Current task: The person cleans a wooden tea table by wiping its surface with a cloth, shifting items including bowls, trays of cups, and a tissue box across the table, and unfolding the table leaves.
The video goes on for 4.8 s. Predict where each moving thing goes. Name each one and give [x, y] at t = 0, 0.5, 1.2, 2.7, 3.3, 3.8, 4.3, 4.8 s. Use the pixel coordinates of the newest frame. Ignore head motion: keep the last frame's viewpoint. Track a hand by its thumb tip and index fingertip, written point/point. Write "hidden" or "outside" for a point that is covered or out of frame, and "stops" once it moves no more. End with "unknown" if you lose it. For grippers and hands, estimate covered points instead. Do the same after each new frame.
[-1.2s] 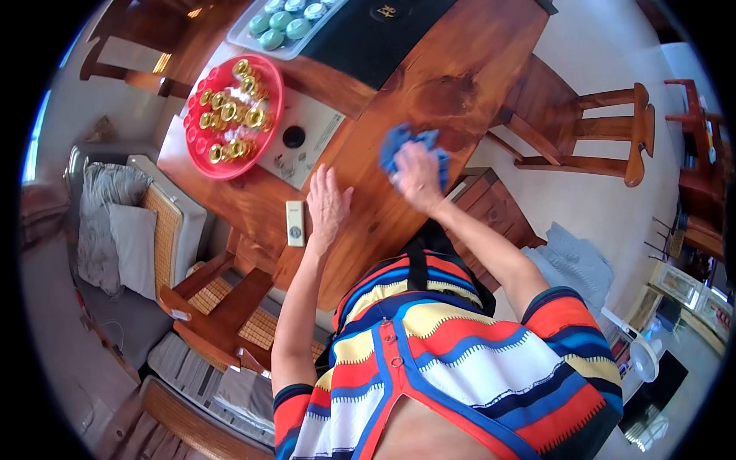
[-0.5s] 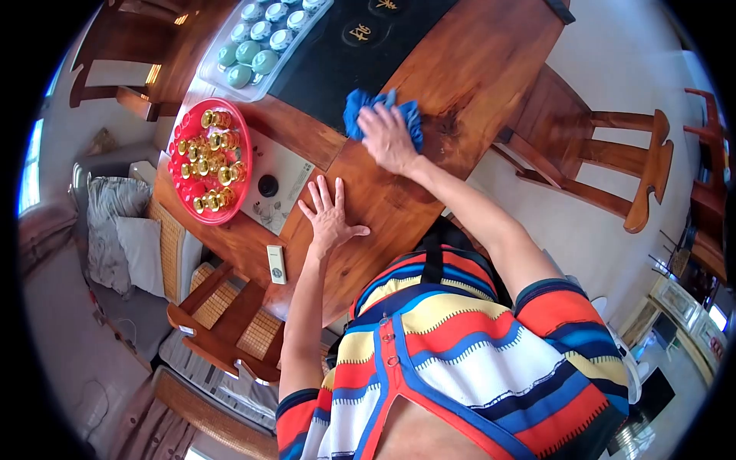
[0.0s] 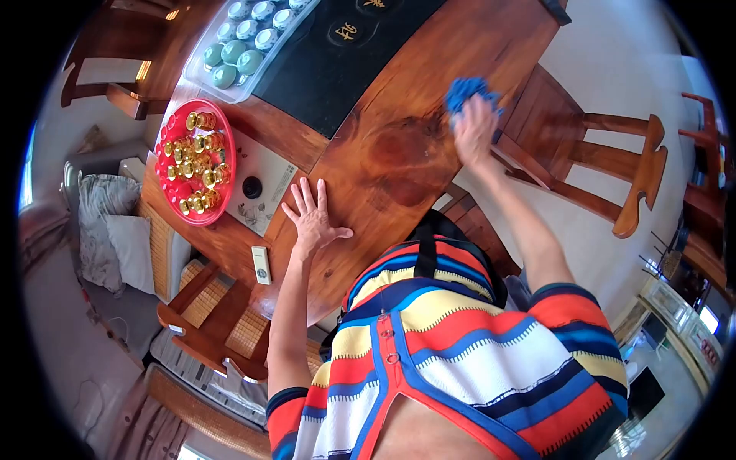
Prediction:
blue cloth: [471, 106] [492, 71] [471, 98] [425, 44] [454, 29] [493, 19] stops
black smartphone: [555, 10] [555, 10] [555, 10] [555, 10] [555, 10] [548, 0] outside outside
left hand: [351, 236]/[320, 181] [349, 237]/[319, 181] [349, 236]/[319, 182] [428, 117]/[397, 72] [427, 120]/[399, 72] [427, 119]/[397, 73] [421, 116]/[398, 75] [414, 107]/[397, 75]
right hand: [455, 117]/[463, 101] [481, 78]/[491, 68] [456, 116]/[467, 98] [442, 53]/[431, 35] [471, 42]/[463, 24] [530, 2]/outside [539, 1]/outside outside

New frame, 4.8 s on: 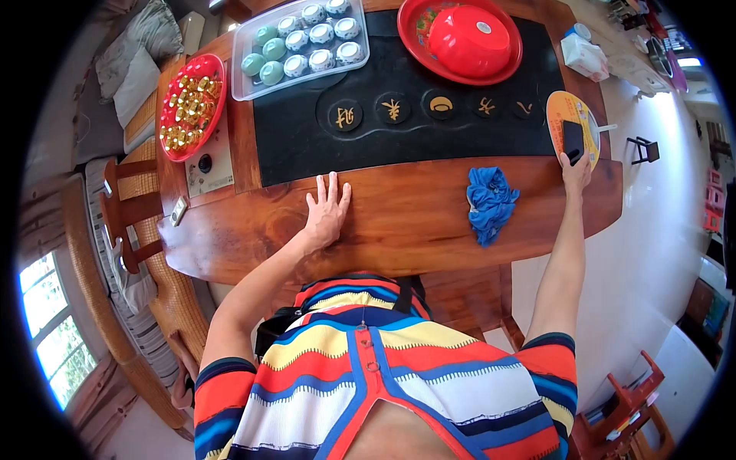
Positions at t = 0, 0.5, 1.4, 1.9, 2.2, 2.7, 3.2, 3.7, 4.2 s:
blue cloth: [491, 202] [492, 185] [527, 241] [466, 229] [534, 224] [591, 194] [607, 203] [580, 223] [575, 223]
left hand: [333, 219]/[346, 186] [332, 232]/[346, 186] [334, 232]/[348, 181] [334, 234]/[346, 184] [353, 226]/[362, 186] [456, 237]/[481, 198] stops
right hand: [562, 153]/[587, 148] [485, 196]/[492, 179] [502, 241]/[520, 238] [443, 241]/[461, 228] [529, 222]/[544, 217] [593, 183]/[602, 179] [615, 191]/[622, 193] [578, 212]/[592, 217] [573, 212]/[587, 214]

